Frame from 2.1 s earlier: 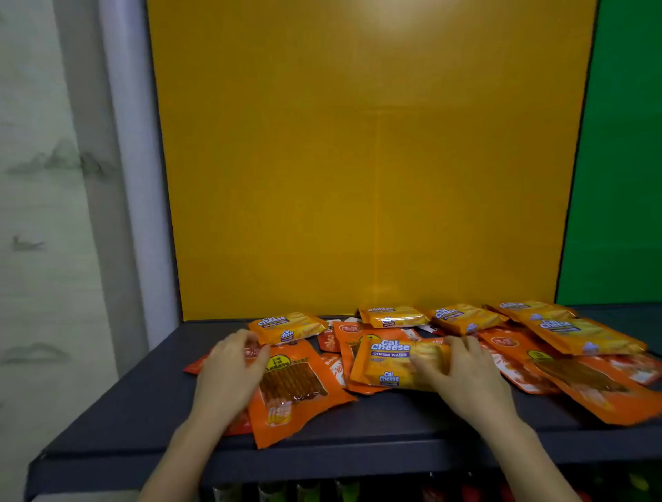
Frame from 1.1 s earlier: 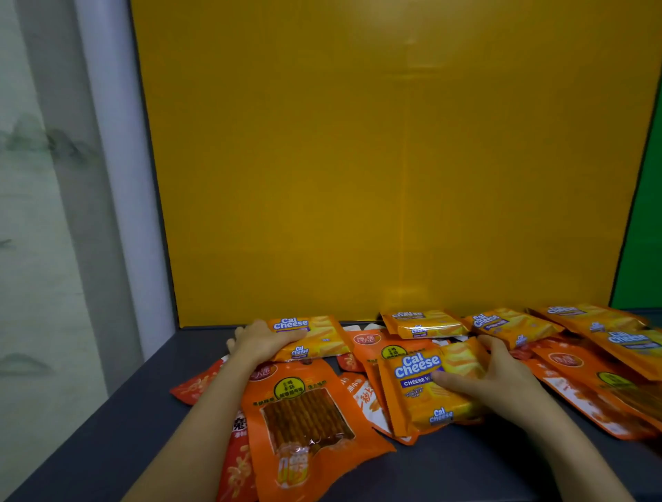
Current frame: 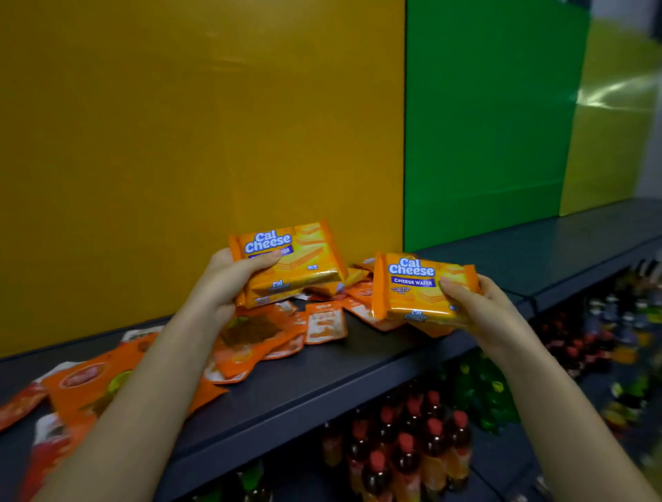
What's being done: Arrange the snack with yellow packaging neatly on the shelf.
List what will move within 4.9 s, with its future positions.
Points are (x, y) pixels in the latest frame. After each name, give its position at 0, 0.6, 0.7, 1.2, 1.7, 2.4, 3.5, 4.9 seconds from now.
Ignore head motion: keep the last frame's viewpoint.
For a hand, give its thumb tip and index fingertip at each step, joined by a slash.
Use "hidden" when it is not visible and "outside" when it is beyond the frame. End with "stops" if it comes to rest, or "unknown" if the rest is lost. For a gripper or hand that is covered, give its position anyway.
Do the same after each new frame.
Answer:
yellow Cal Cheese wafer pack: (288, 261) (502, 274) (515, 269) (487, 250) (455, 250) (449, 250) stops
yellow Cal Cheese wafer pack: (424, 290) (641, 294) (651, 287) (585, 253) (510, 260) (480, 263) (497, 254) (497, 254)
yellow Cal Cheese wafer pack: (382, 261) (382, 261) (382, 261) (382, 261) (382, 261) (382, 261) (382, 261) (400, 257)
yellow Cal Cheese wafer pack: (410, 274) (410, 274) (410, 274) (410, 274) (410, 274) (410, 274) (410, 273) (489, 230)
left hand: (283, 255)/(278, 248) (508, 269)/(491, 267) (515, 264)/(504, 263) (490, 247)/(479, 245) (453, 246)/(442, 251) (440, 249)/(426, 254) (378, 260)/(370, 261) (403, 252)/(375, 251)
right hand: (439, 281)/(448, 274) (658, 278)/(654, 270) outside (592, 240)/(591, 235) (514, 256)/(507, 247) (486, 255)/(484, 256) (416, 270)/(418, 250) (493, 228)/(495, 224)

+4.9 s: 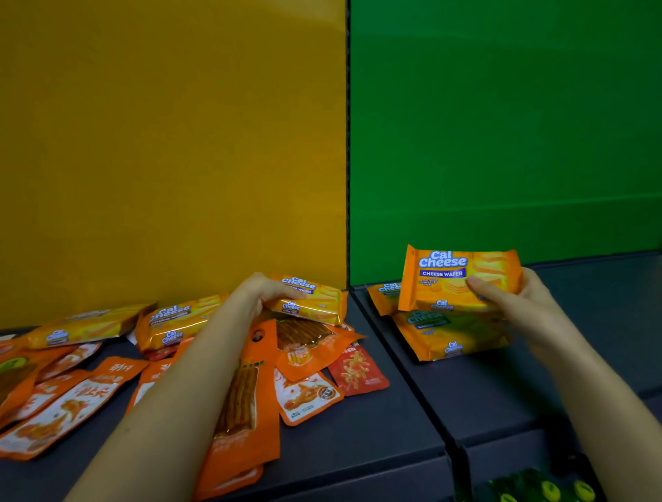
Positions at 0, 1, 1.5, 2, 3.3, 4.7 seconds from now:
yellow Cal Cheese wafer pack: (307, 299) (508, 369) (507, 372) (521, 385) (491, 398) (491, 398)
yellow Cal Cheese wafer pack: (459, 279) (582, 277) (580, 284) (575, 293) (502, 287) hidden
left hand: (305, 294)/(277, 285) (512, 370)/(469, 357) (504, 371)/(467, 370) (506, 342)/(452, 332) (555, 310)/(517, 293) outside
right hand: (465, 278)/(482, 268) (594, 272)/(585, 262) (588, 278)/(575, 267) (582, 287)/(572, 278) (517, 275)/(521, 274) (245, 457)/(232, 441)

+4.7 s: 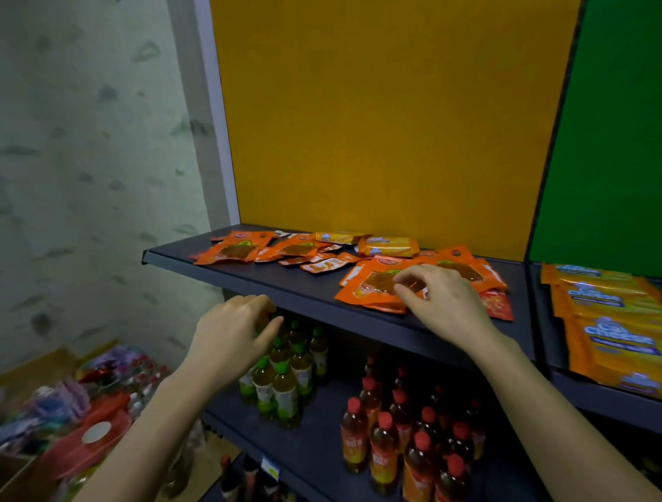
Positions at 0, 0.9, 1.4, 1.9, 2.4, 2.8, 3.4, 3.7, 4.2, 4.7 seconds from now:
yellow Cal Cheese wafer pack: (337, 238) (337, 238) (335, 233) (336, 232) (328, 212) (343, 204) (443, 274) (647, 354) outside outside
yellow Cal Cheese wafer pack: (388, 246) (388, 246) (379, 243) (378, 239) (392, 219) (408, 211) (659, 357) outside hidden outside
left hand: (286, 308)/(279, 302) (322, 222)/(309, 223) (336, 231)/(322, 230) (338, 230)/(328, 230) (330, 214)/(324, 210) (342, 202)/(340, 200) (432, 270)/(434, 262) (616, 339)/(621, 326) outside outside
right hand: (393, 282)/(390, 278) (390, 230)/(415, 229) (378, 242)/(415, 250) (377, 243)/(400, 244) (399, 217)/(418, 213) (425, 212)/(431, 214) outside unknown

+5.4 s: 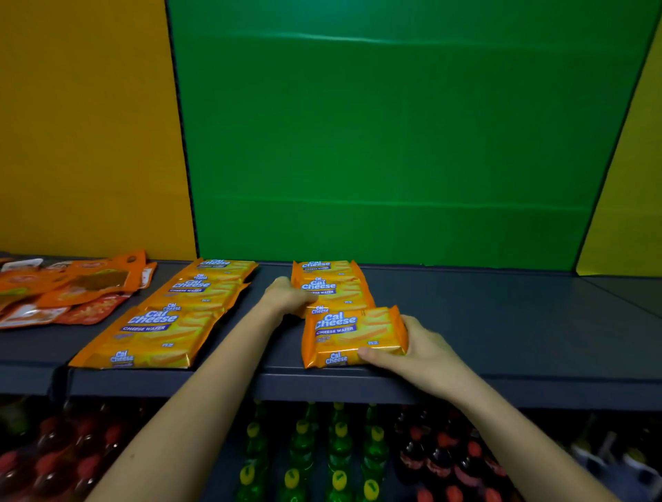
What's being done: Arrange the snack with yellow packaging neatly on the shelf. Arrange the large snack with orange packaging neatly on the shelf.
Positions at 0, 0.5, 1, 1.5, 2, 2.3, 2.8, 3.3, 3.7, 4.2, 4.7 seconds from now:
yellow Cal Cheese wafer pack: (354, 335) (332, 335) (325, 332) stops
left hand: (316, 295)/(304, 295) (313, 293)/(294, 291) (230, 276)/(223, 270) outside outside outside outside outside outside outside outside
right hand: (357, 346)/(375, 315) (337, 347)/(372, 330) (336, 290)/(339, 276) (41, 353)/(47, 325) outside outside outside/(18, 284) outside/(34, 274) outside/(5, 253) outside/(21, 250) outside

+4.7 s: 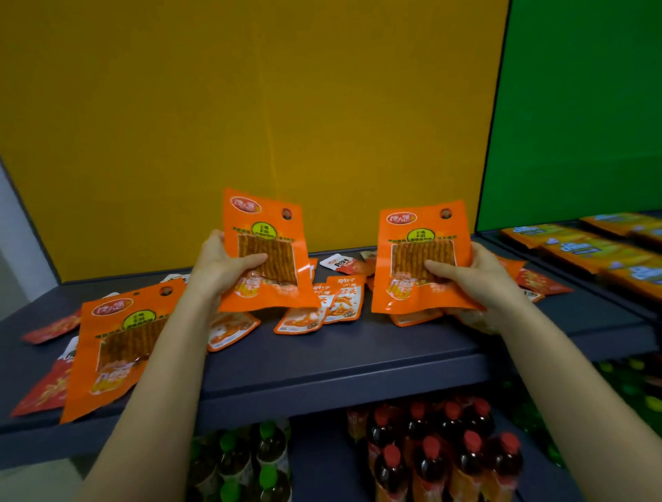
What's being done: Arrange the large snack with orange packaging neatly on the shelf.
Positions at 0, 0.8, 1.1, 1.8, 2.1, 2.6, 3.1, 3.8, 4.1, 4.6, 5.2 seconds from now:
large orange snack-stick pouch: (424, 259) outside outside outside outside outside outside outside outside outside hidden
large orange snack-stick pouch: (266, 254) (624, 269) outside outside outside outside outside outside outside outside hidden
left hand: (269, 254)/(243, 236) (647, 262)/(598, 242) outside outside outside outside outside outside outside outside outside
right hand: (421, 262)/(436, 245) outside outside outside outside outside outside outside outside outside outside

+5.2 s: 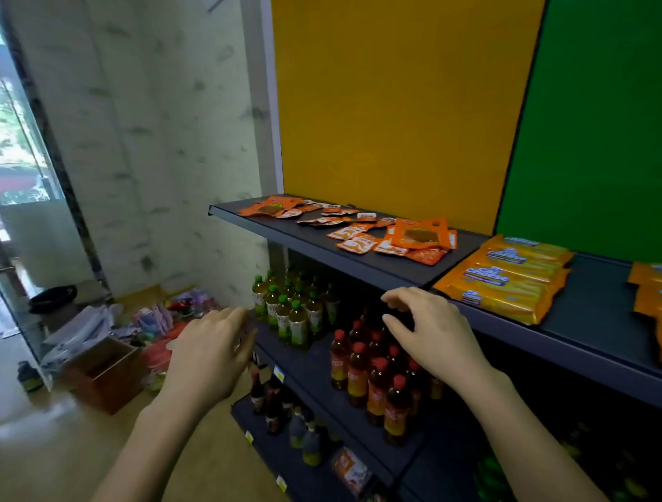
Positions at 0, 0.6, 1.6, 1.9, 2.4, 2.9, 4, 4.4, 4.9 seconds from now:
large orange snack-stick pouch: (420, 234) (420, 234) (419, 235) (417, 231) (343, 181) (304, 201) (374, 213) (494, 346) outside
large orange snack-stick pouch: (270, 207) (270, 207) (270, 207) (270, 207) (270, 206) (277, 211) (339, 204) (414, 276) outside
left hand: (250, 340)/(244, 334) (290, 263)/(286, 258) (338, 215)/(339, 213) (328, 210)/(331, 208) (269, 199)/(263, 199) (268, 212)/(260, 210) (318, 205)/(319, 200) (386, 271)/(392, 269) outside
right hand: (381, 309)/(378, 289) (368, 245)/(370, 238) (396, 233)/(446, 235) (408, 230)/(424, 234) (334, 177)/(350, 171) (298, 194)/(309, 190) (367, 209)/(379, 207) (487, 339)/(524, 358) unknown

